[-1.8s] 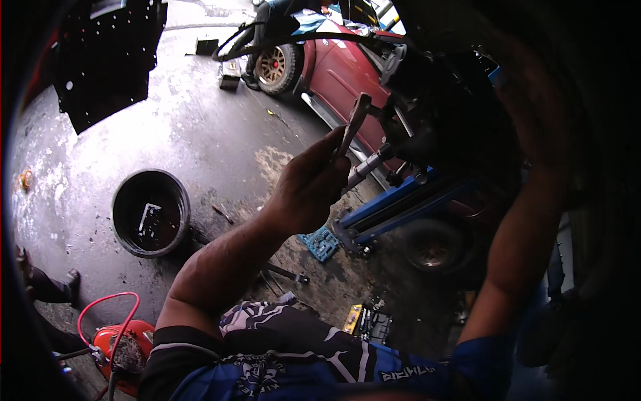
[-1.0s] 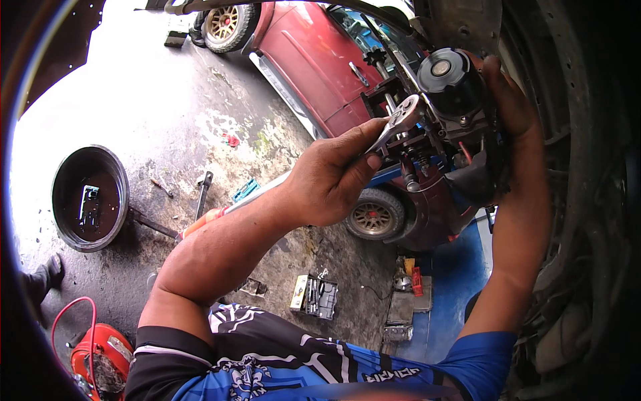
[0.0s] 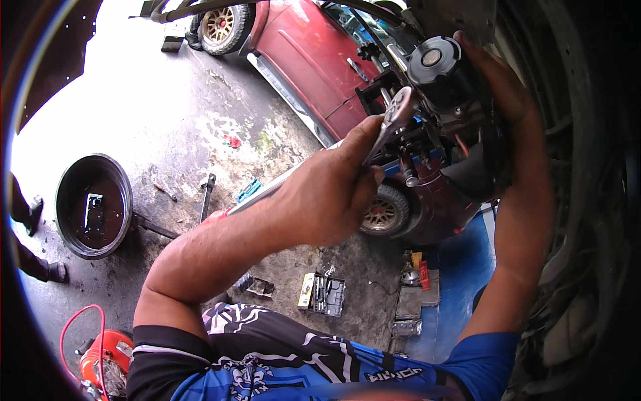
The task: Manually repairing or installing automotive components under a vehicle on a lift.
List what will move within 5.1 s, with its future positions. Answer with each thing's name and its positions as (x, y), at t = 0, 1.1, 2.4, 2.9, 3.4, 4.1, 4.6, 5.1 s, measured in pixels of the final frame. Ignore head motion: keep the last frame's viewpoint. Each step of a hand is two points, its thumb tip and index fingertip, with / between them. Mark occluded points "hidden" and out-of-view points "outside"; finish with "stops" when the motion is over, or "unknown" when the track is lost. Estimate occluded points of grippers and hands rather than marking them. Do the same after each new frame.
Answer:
chrome ratchet wrench: (383, 135) (377, 129) (391, 145) (376, 140) (378, 137) (359, 89) (406, 67) (416, 58)
black motor pump assembly with hose: (453, 100) (448, 103) (440, 100) (442, 100) (448, 98) (503, 131) (518, 124) (530, 125)
left hand: (367, 168)/(374, 118) (361, 159)/(356, 137) (409, 209)/(400, 166) (361, 189)/(359, 168) (354, 181)/(352, 161) (347, 104)/(353, 83) (391, 86)/(402, 60) (404, 74)/(413, 54)
right hand: (460, 32)/(434, 57) (452, 31)/(430, 46) (442, 36)/(420, 45) (449, 36)/(428, 45) (460, 33)/(435, 40) (473, 36)/(450, 54) (465, 42)/(450, 56) (489, 37)/(460, 50)

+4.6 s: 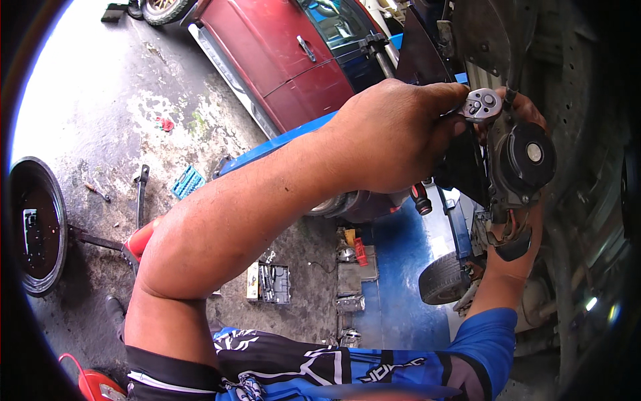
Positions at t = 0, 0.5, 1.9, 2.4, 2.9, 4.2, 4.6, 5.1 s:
chrome ratchet wrench: (469, 108) (479, 101) (483, 86) (489, 90) (487, 93) (471, 113) (460, 110) (462, 118)
black motor pump assembly with hose: (521, 165) (524, 165) (528, 167) (528, 171) (521, 163) (506, 180) stops
left hand: (450, 126)/(459, 94) (466, 116)/(471, 91) (466, 94)/(465, 78) (463, 94)/(469, 76) (450, 142)/(451, 126) (425, 164)/(440, 98) (430, 91)/(482, 80) (462, 144)/(445, 94)
right hand: (531, 109)/(494, 98) (539, 102)/(497, 90) (548, 103)/(494, 90) (548, 107)/(490, 91) (532, 97)/(490, 88) (533, 116)/(491, 100) (524, 110)/(486, 100) (525, 117)/(478, 105)

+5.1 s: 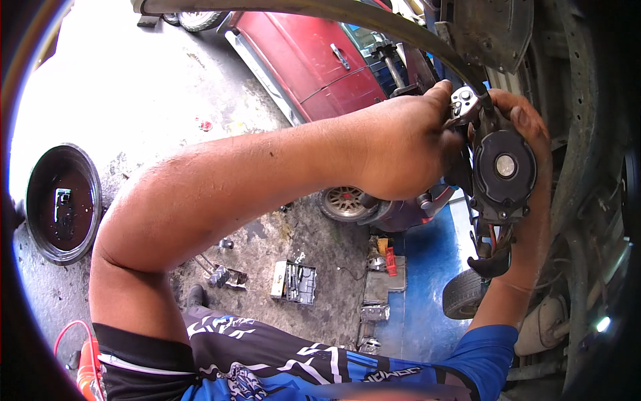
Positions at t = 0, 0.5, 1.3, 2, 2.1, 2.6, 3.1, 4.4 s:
chrome ratchet wrench: (457, 115) (447, 105) hidden hidden hidden (459, 119) (443, 152) (431, 127)
black motor pump assembly with hose: (501, 175) (492, 172) (452, 135) (468, 170) (460, 159) (488, 182) (485, 177) (471, 158)
left hand: (454, 140)/(442, 92) (458, 104)/(448, 105) (441, 116)/(453, 106) (448, 109)/(448, 113) (441, 94)/(447, 104) (455, 110)/(463, 104) (457, 97)/(468, 121) (436, 153)/(449, 126)
right hand: (518, 108)/(476, 102) (510, 105)/(477, 98) (474, 112)/(460, 101) (488, 116)/(473, 109) (477, 103)/(465, 101) (521, 124)/(490, 111) (512, 110)/(482, 99) (503, 112)/(481, 107)

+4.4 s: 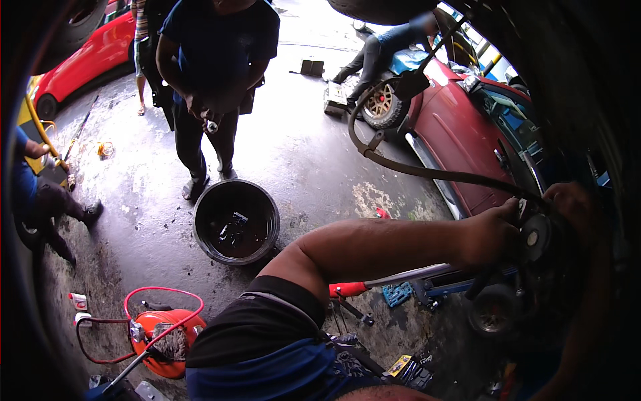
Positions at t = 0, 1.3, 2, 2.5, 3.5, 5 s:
chrome ratchet wrench: (516, 221) (518, 201) (512, 202) (512, 204) (516, 206) (523, 218)
black motor pump assembly with hose: (543, 241) (547, 260) (540, 254) (540, 258) (543, 265) (555, 261)
left hand: (517, 239)/(532, 218) (524, 260)/(527, 204) (513, 252)/(528, 207) (511, 242)/(532, 207) (515, 256)/(536, 204) (512, 242)/(533, 205)
right hand: (561, 195)/(553, 196) (550, 210)/(565, 206) (550, 309)/(579, 268) (544, 314)/(578, 311) (534, 301)/(576, 286) (538, 295)/(575, 249)

